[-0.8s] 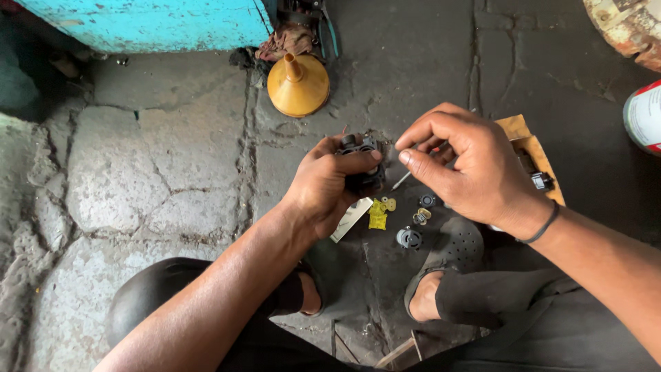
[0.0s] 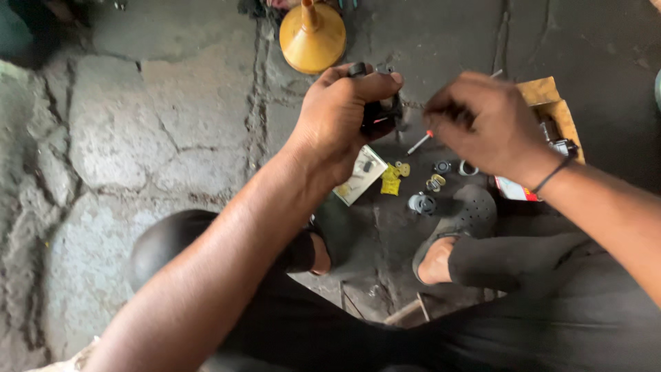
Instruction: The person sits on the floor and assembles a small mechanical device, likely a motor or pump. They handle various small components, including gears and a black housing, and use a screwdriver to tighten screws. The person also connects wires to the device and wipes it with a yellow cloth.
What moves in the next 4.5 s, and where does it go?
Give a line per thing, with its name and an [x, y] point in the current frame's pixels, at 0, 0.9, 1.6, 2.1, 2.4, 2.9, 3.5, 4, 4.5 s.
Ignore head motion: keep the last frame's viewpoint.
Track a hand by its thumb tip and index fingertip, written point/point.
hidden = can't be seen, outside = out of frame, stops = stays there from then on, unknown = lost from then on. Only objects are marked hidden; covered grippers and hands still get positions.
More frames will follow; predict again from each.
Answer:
black pump housing with wires: [378, 101] [348, 81] [343, 82] [353, 89] [348, 95] [351, 88] [355, 83] stops
left hand: [394, 77]/[375, 70] [354, 50]/[350, 50] [351, 51]/[345, 52] [360, 58]/[351, 60] [359, 62]/[349, 66] [358, 61]/[348, 65] [360, 55]/[351, 62] [357, 50]/[347, 60] [360, 49]/[351, 58]
right hand: [431, 122]/[435, 118] [363, 202]/[365, 198] [399, 151]/[389, 160] [397, 159]/[393, 159] [395, 163]/[392, 155] [367, 176]/[362, 170] [361, 180]/[364, 182] [397, 148]/[393, 162] [354, 175]/[363, 161]

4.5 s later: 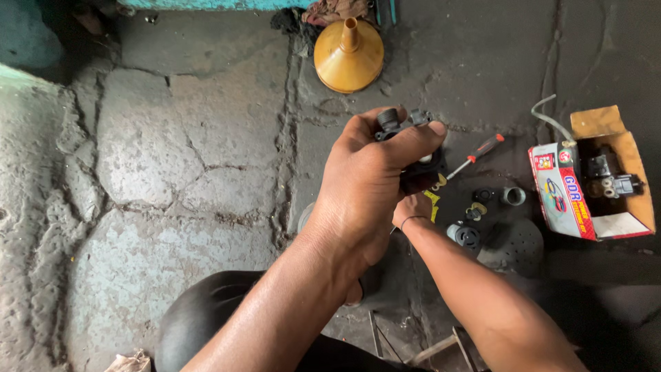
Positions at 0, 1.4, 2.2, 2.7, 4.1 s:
black pump housing with wires: [415, 151] [421, 153] [404, 152] [410, 132] [451, 180]
small metal washers: hidden [431, 208] [442, 215] [453, 222] [453, 222]
left hand: [432, 125]/[410, 117] [442, 131]/[419, 121] [423, 126]/[401, 118] [429, 103]/[402, 97] [455, 159]/[453, 148]
right hand: [382, 197]/[392, 180] [433, 178]/[426, 188] [438, 198]/[434, 189] [486, 153]/[480, 146] [554, 262]/[565, 179]

